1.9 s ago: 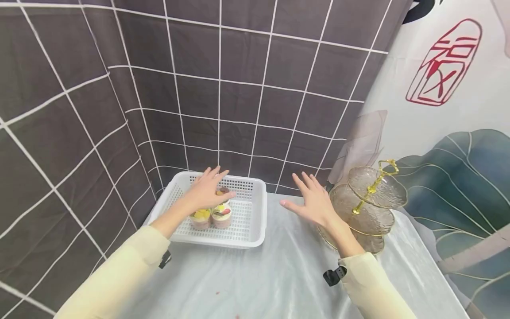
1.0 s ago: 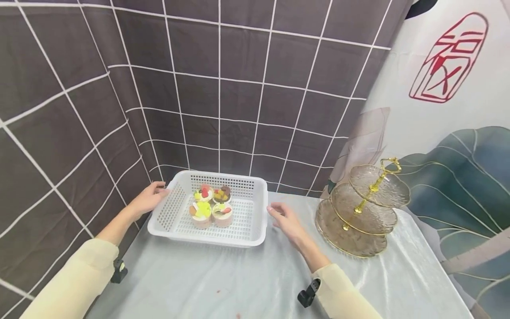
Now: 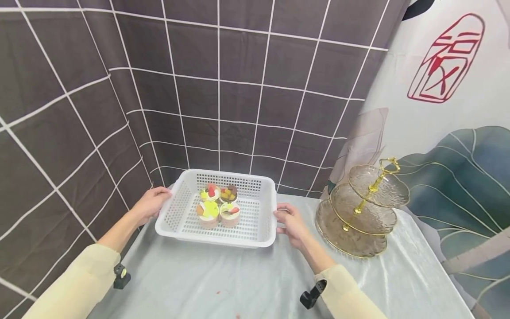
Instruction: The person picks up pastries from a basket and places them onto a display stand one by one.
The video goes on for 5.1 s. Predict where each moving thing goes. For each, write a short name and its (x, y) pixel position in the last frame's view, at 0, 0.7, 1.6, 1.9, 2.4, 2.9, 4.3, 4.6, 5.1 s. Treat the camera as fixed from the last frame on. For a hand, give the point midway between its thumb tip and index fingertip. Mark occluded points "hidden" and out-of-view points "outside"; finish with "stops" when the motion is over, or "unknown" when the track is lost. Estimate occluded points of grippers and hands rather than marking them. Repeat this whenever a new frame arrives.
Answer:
white plastic basket: (218, 210) (255, 223) (261, 231) stops
fruit cupcake in dark brown cup: (229, 194) (260, 206) (264, 213) stops
strawberry cream cupcake in tan cup: (210, 193) (240, 205) (245, 212) stops
berry and kiwi cupcake in pink cup: (229, 214) (264, 228) (269, 235) stops
yellow-topped cupcake in pink cup: (208, 214) (240, 227) (246, 236) stops
left hand: (173, 195) (203, 208) (210, 215) (213, 201) (221, 186) (223, 191) (217, 205) stops
right hand: (278, 212) (316, 224) (321, 235) (322, 238) (300, 206) (277, 196) (269, 213) (268, 217) (268, 219)

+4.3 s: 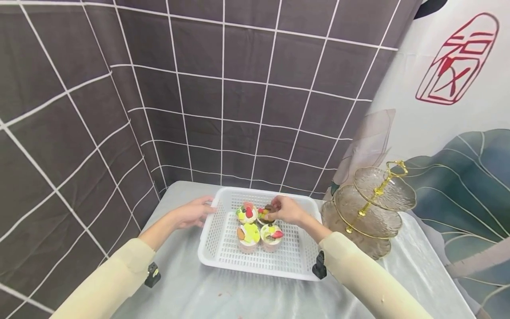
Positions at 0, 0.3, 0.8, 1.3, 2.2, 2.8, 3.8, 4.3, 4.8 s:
fruit cupcake in dark brown cup: (266, 214) (266, 214) (266, 215) (268, 209) (290, 212) (314, 202) (369, 185) (377, 183) (376, 186)
right hand: (271, 214) (271, 218) (270, 220) (274, 211) (297, 209) (322, 198) (383, 181) (391, 183) (388, 185)

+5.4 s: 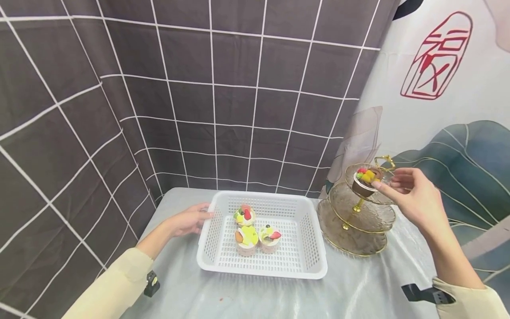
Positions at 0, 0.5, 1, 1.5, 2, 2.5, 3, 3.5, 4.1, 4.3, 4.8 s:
right hand: (390, 179) (348, 177) (295, 192) (270, 191) (255, 191) (250, 206) (249, 214) (247, 220) (246, 221) (246, 221) (250, 212)

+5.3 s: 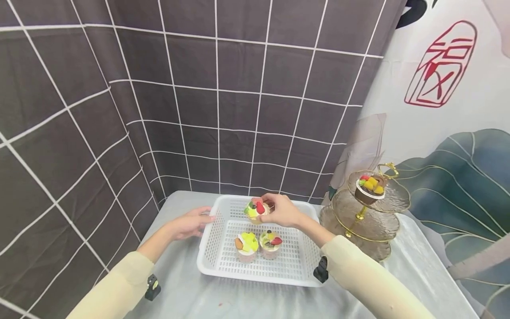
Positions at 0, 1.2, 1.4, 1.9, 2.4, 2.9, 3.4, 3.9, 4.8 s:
strawberry cream cupcake in tan cup: (257, 210) (314, 205) (329, 201) (365, 202) (400, 193) (410, 192) (402, 191) stops
right hand: (262, 212) (321, 207) (337, 204) (374, 205) (410, 197) (422, 194) (412, 193) (407, 193) (407, 197)

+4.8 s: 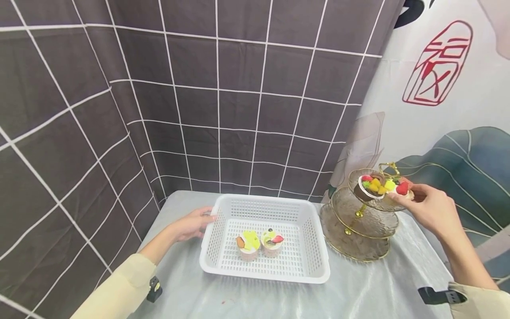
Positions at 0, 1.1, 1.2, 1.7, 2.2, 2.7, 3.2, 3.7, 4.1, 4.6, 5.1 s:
right hand: (406, 194) (409, 191) (411, 191) (408, 172) (322, 203) (285, 227) (276, 237) (275, 242) (274, 242) (275, 244) (279, 233)

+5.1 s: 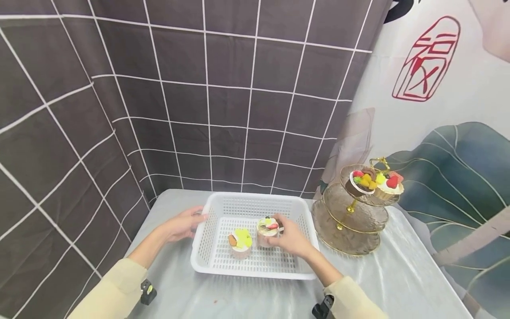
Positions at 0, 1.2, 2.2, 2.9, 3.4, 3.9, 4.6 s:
berry and kiwi cupcake in pink cup: (268, 231) (335, 213) (345, 207) stops
right hand: (271, 231) (342, 214) (353, 207) (348, 206) (349, 208) (355, 215) (309, 215)

